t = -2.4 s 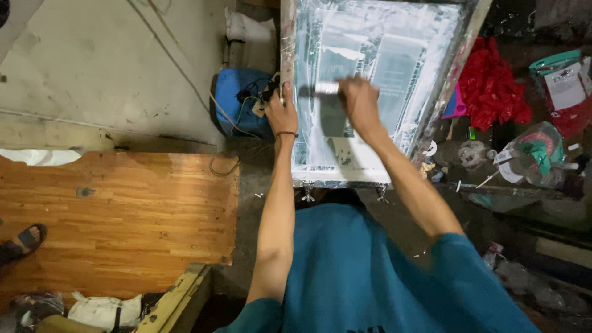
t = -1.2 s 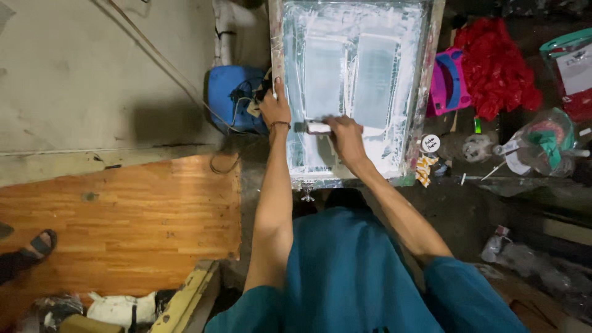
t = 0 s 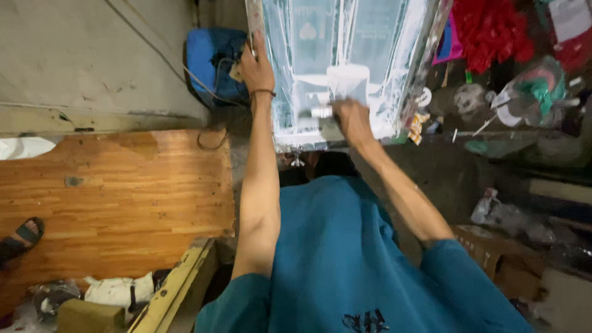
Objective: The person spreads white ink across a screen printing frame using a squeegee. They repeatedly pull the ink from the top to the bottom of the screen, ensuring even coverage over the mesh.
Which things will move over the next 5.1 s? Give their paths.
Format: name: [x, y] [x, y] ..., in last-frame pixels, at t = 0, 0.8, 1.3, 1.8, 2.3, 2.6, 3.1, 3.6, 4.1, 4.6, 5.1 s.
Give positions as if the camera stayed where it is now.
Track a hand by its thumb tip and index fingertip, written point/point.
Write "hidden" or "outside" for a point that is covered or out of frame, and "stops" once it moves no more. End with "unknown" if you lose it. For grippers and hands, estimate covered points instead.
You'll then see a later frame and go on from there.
wooden screen printing frame: [339, 42] [343, 50] [346, 40] [346, 37] [335, 33] [333, 33] [330, 37] [325, 36] [329, 27] [330, 27] [325, 27]
small squeegee: [333, 111] [358, 74] [373, 97] [340, 96] [361, 116] [381, 96] [379, 113] [378, 120] [370, 120] [363, 130] [369, 133]
left hand: [256, 34]/[264, 43] [258, 34]/[262, 34] [256, 35]/[259, 38] [255, 35]/[260, 41] [249, 37]/[253, 50] [243, 31]/[242, 43] [247, 36]/[251, 47] [244, 31]/[249, 46] [247, 26]/[248, 35] [246, 30]/[255, 48] [244, 31]/[250, 40]
right hand: [343, 114]/[332, 114] [370, 85]/[357, 72] [382, 107]/[366, 96] [334, 104]/[329, 92] [362, 132]/[358, 115] [378, 113]/[378, 93] [377, 127]/[374, 111] [377, 136]/[375, 119] [369, 136]/[369, 122] [361, 139]/[362, 129] [366, 146]/[367, 131]

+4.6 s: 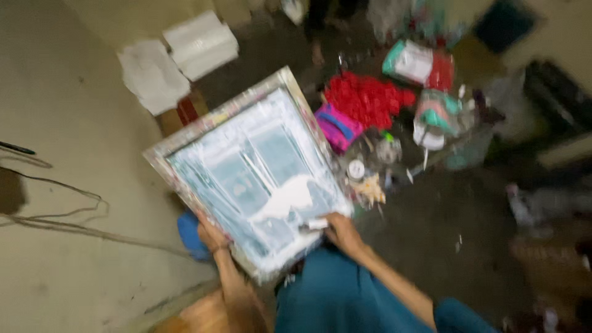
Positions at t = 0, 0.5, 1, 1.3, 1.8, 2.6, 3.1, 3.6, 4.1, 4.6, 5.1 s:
left hand: [198, 214]/[213, 217] [196, 215]/[207, 214] [198, 214]/[210, 213] [197, 214]/[209, 212] [198, 215]/[211, 214] [200, 210]/[212, 211] [198, 212]/[207, 213] [197, 213]/[202, 215] [199, 211]/[200, 214] [195, 213]/[190, 216] [196, 214]/[199, 219]
right hand: [324, 232]/[320, 224] [330, 235]/[323, 224] [323, 232]/[318, 230] [325, 230]/[320, 228] [322, 230]/[322, 230] [319, 227]/[320, 231] [328, 242]/[321, 229] [332, 240]/[322, 231] [326, 235]/[324, 233] [371, 193]/[372, 183] [369, 181]/[369, 180]

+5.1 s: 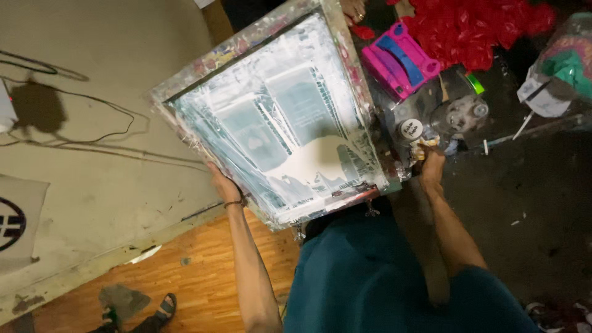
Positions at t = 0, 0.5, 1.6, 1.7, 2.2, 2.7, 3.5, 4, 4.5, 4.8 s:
wooden screen printing frame: [278, 125] [275, 123] [276, 129] [272, 126] [275, 138] [241, 142] [295, 157] [303, 160] [306, 164] [304, 165]
yellow and white striped rag: [425, 149] [432, 157] [452, 161] [452, 157] [446, 175] [470, 204] [366, 198] [363, 201] [349, 208] [341, 211]
left hand: [206, 167]/[215, 165] [207, 171]/[215, 168] [209, 169]/[215, 166] [209, 169]/[215, 165] [210, 181]/[212, 180] [194, 189]/[176, 189] [213, 173]/[218, 161] [219, 170]/[218, 158] [219, 171]/[218, 157] [220, 173]/[233, 179]
right hand: [426, 145]/[426, 142] [424, 157]/[437, 152] [443, 158]/[450, 160] [448, 159]/[446, 162] [472, 173]/[456, 173] [477, 191]/[482, 186] [348, 214]/[355, 201] [328, 214]/[342, 201] [327, 221]/[321, 211] [326, 223]/[317, 218]

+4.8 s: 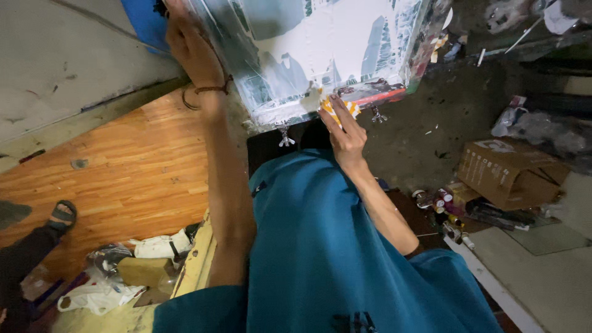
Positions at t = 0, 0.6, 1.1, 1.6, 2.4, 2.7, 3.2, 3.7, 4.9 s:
wooden screen printing frame: [319, 32] [316, 31] [316, 25] [316, 21] [315, 20] [315, 22] [316, 25] [316, 27] [309, 22]
yellow and white striped rag: [339, 109] [357, 97] [348, 103] [345, 101] [342, 95] [346, 101] [345, 129] [351, 129] [365, 110]
left hand: [173, 15]/[194, 35] [188, 19]/[192, 39] [182, 16]/[193, 34] [179, 9]/[195, 27] [181, 9]/[198, 33] [180, 12]/[195, 37] [184, 18]/[195, 42] [179, 15]/[191, 35] [174, 0]/[185, 14]
right hand: [334, 122]/[323, 115] [355, 120]/[353, 91] [352, 130]/[340, 103] [349, 125]/[338, 107] [339, 116]/[335, 116] [360, 113]/[337, 92] [350, 133]/[342, 120] [358, 137]/[350, 121] [364, 127]/[368, 115]

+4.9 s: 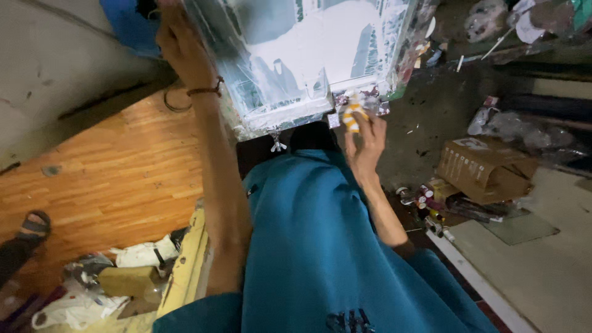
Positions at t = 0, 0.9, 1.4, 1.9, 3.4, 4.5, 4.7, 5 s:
wooden screen printing frame: [301, 32] outside outside outside outside outside outside outside
small squeegee: [359, 105] [359, 105] [359, 105] [359, 105] [396, 88] [397, 76] stops
yellow and white striped rag: [354, 116] [418, 98] [420, 84] [418, 66] hidden [406, 69] stops
left hand: [166, 10]/[176, 23] outside outside [142, 0]/outside [161, 11]/[174, 2] outside stops
right hand: [354, 133]/[357, 120] [431, 101]/[431, 90] [435, 73]/[414, 83] [430, 67]/[411, 62] [392, 111]/[403, 101] [391, 145]/[403, 143] [369, 153]/[374, 157] [363, 156]/[357, 170]

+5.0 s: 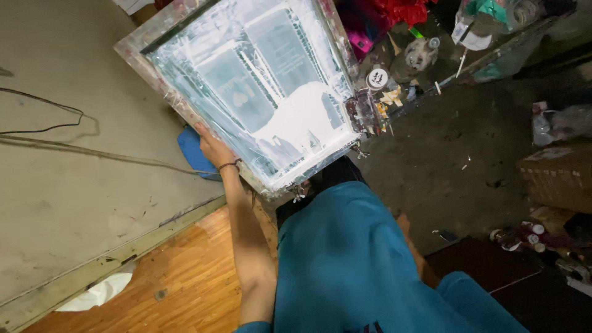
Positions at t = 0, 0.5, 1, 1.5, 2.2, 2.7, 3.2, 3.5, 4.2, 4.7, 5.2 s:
wooden screen printing frame: [254, 85] [254, 87] [261, 88] [264, 87] [263, 92] [264, 88] [265, 92] [271, 100] [266, 100] [274, 103] [275, 108]
small squeegee: [363, 113] [363, 113] [360, 119] [343, 102] [303, 114] [303, 126] [309, 130] [346, 141] [344, 133] [322, 144] [261, 171]
left hand: [194, 125]/[207, 123] [193, 130]/[202, 130] [195, 131]/[202, 133] [201, 133]/[216, 135] [198, 131]/[214, 129] [201, 132]/[215, 129] [202, 130]/[212, 129] [202, 133]/[196, 121] [195, 127]/[201, 127] [207, 130]/[193, 122] [201, 131]/[200, 122]
right hand: [390, 195]/[393, 212] [391, 133]/[395, 125] [361, 136]/[371, 118] [350, 116]/[351, 107] [321, 122]/[306, 114] [316, 127]/[305, 125] [329, 133]/[312, 130] [364, 147]/[347, 139] [348, 145]/[347, 133] [330, 156]/[327, 140] [266, 185]/[274, 175]

